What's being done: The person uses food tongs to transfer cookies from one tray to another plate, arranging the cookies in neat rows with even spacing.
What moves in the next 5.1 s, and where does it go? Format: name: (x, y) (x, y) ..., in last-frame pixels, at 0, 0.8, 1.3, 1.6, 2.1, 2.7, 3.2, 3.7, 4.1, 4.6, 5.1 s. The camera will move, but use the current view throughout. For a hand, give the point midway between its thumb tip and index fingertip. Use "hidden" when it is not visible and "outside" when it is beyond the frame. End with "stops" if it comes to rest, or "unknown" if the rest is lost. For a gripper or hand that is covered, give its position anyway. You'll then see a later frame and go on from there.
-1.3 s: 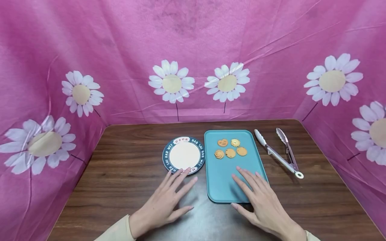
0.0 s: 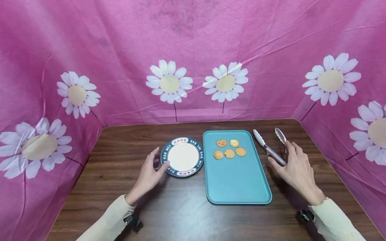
metal tongs with white tips: (279, 151) (279, 152) (278, 151) (278, 151) (279, 151) (280, 149) (280, 151) (277, 154) (273, 159) (269, 161) (269, 162)
right hand: (285, 151) (285, 149) (282, 150) (281, 150) (283, 150) (284, 145) (280, 146) (276, 151) (271, 157) (268, 159) (268, 161)

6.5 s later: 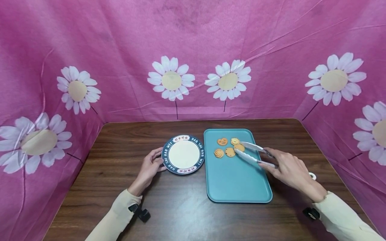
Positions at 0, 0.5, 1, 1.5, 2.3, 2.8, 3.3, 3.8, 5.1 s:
metal tongs with white tips: (269, 159) (258, 156) (242, 153) (226, 156) (212, 152) (204, 151) (198, 150) (195, 150) (203, 148)
plain round cookie: (239, 148) (229, 147) (213, 147) (200, 151) (187, 151) (180, 150) (173, 150) stops
right hand: (268, 157) (256, 155) (239, 153) (225, 156) (210, 154) (202, 152) (195, 152) (192, 151) (200, 149)

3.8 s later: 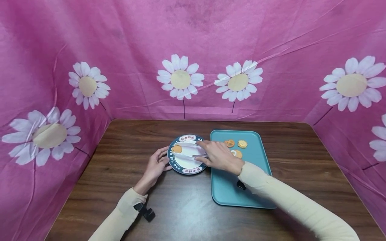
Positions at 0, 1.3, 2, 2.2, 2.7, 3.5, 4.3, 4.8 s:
metal tongs with white tips: (201, 151) (210, 150) (233, 152) (239, 154) (248, 159) (260, 162) (268, 165) (269, 166)
right hand: (199, 152) (207, 150) (231, 153) (237, 155) (246, 159) (257, 161) (266, 165) (267, 166)

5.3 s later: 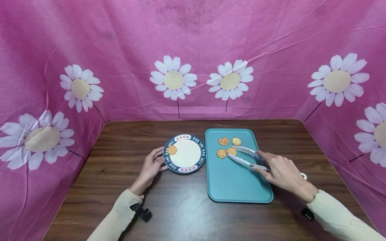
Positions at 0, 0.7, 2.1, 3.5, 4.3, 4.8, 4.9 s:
metal tongs with white tips: (262, 162) (258, 156) (222, 150) (209, 149) (207, 149) (211, 147) (213, 147)
scalloped round cookie: (232, 153) (228, 147) (196, 146) (184, 147) stops
right hand: (259, 161) (256, 155) (221, 151) (206, 150) (205, 149) (209, 148) (211, 149)

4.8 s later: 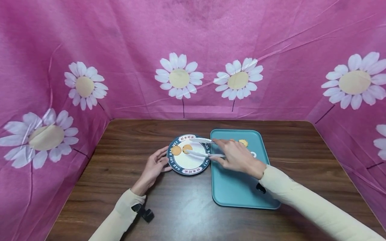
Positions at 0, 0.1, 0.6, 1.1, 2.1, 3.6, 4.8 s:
metal tongs with white tips: (217, 149) (219, 149) (228, 152) (238, 153) (251, 159) (263, 164) (255, 160)
right hand: (215, 150) (217, 151) (226, 153) (235, 154) (248, 159) (260, 164) (252, 160)

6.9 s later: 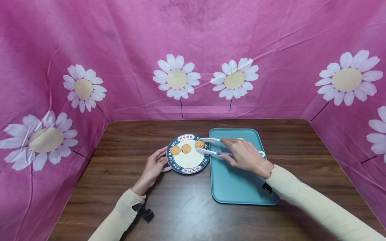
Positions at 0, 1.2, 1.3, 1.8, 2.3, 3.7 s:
metal tongs with white tips: (227, 148) (225, 148) (225, 147) (232, 146) (244, 147) (255, 151)
right hand: (224, 149) (222, 149) (222, 149) (230, 147) (242, 147) (253, 151)

